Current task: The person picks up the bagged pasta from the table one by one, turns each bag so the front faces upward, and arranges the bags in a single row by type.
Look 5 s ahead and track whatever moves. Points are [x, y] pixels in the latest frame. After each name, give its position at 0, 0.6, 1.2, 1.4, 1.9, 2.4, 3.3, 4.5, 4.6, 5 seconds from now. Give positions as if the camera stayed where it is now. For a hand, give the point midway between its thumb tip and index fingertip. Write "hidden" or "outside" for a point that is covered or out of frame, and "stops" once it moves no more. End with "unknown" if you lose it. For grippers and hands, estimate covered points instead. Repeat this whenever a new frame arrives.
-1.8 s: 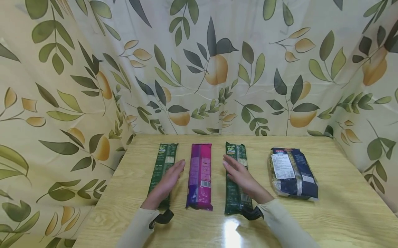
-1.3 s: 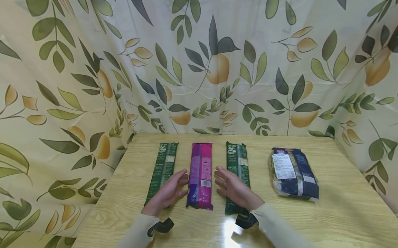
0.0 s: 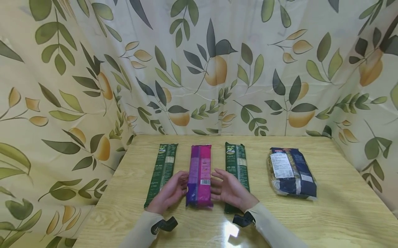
pink and purple spaghetti bag: [200, 175] [200, 174] [200, 176] [200, 176] [202, 177] [210, 176] [203, 174] [196, 175] stops
left hand: [198, 173] [197, 172] [199, 176] [197, 176] [205, 176] [213, 176] [209, 176] [203, 177] stops
right hand: [220, 170] [218, 171] [218, 170] [218, 170] [220, 169] [225, 167] [211, 167] [212, 170] stops

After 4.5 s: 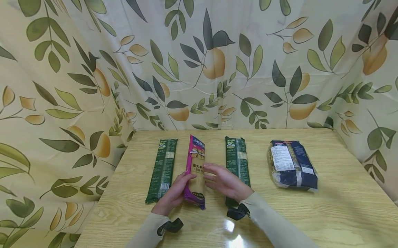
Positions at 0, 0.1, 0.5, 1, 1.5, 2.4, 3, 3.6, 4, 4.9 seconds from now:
left hand: [203, 172] [203, 172] [202, 170] [200, 168] [200, 169] [199, 174] [200, 171] [202, 169] [203, 169] [200, 152]
right hand: [212, 166] [212, 166] [214, 167] [210, 168] [208, 165] [210, 165] [212, 162] [215, 160] [213, 162] [239, 143]

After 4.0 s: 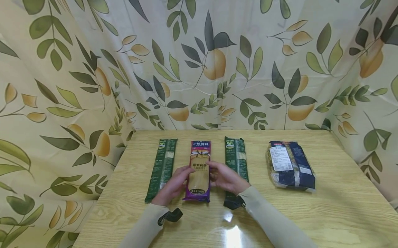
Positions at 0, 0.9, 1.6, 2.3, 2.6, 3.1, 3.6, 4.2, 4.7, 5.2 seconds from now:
left hand: [202, 168] [200, 152] [229, 151] [238, 160] [238, 161] [239, 162] [239, 162] [243, 164] stops
right hand: [213, 162] [238, 143] [259, 139] [254, 150] [254, 151] [254, 151] [246, 153] [252, 151] [252, 148] [248, 148]

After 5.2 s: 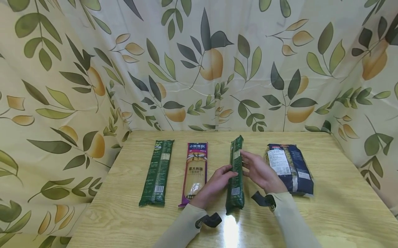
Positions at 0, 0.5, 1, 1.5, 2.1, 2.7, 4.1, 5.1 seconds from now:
green Olivoila spaghetti bag: [236, 174] [232, 172] [229, 173] [228, 174] [227, 174] [228, 174] stops
left hand: [242, 169] [241, 168] [240, 167] [238, 167] [237, 166] [236, 165] stops
right hand: [245, 151] [239, 153] [237, 156] [236, 156] [241, 152] [246, 154] [239, 160] [242, 156]

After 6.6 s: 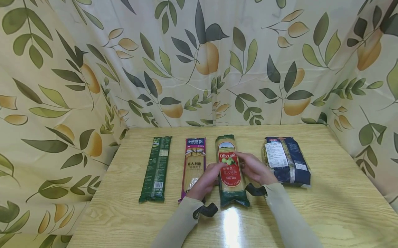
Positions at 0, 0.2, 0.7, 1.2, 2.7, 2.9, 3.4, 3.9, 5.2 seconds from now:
left hand: [236, 165] [236, 165] [236, 165] [234, 164] [242, 143] [249, 143] [262, 151] [270, 159] [276, 167]
right hand: [238, 152] [238, 153] [238, 154] [239, 154] [294, 131] [304, 132] [314, 142] [314, 153] [308, 159]

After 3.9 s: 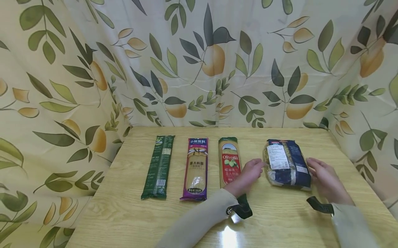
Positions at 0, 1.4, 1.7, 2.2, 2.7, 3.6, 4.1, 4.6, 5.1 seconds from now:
navy blue short pasta bag: [287, 163] [287, 165] [288, 166] [293, 168] [303, 169] [299, 164] [291, 163] [285, 162] [276, 163]
left hand: [271, 161] [278, 169] [279, 170] [286, 174] [294, 175] [296, 173] [291, 170] [283, 166] [277, 164]
right hand: [315, 156] [309, 162] unknown

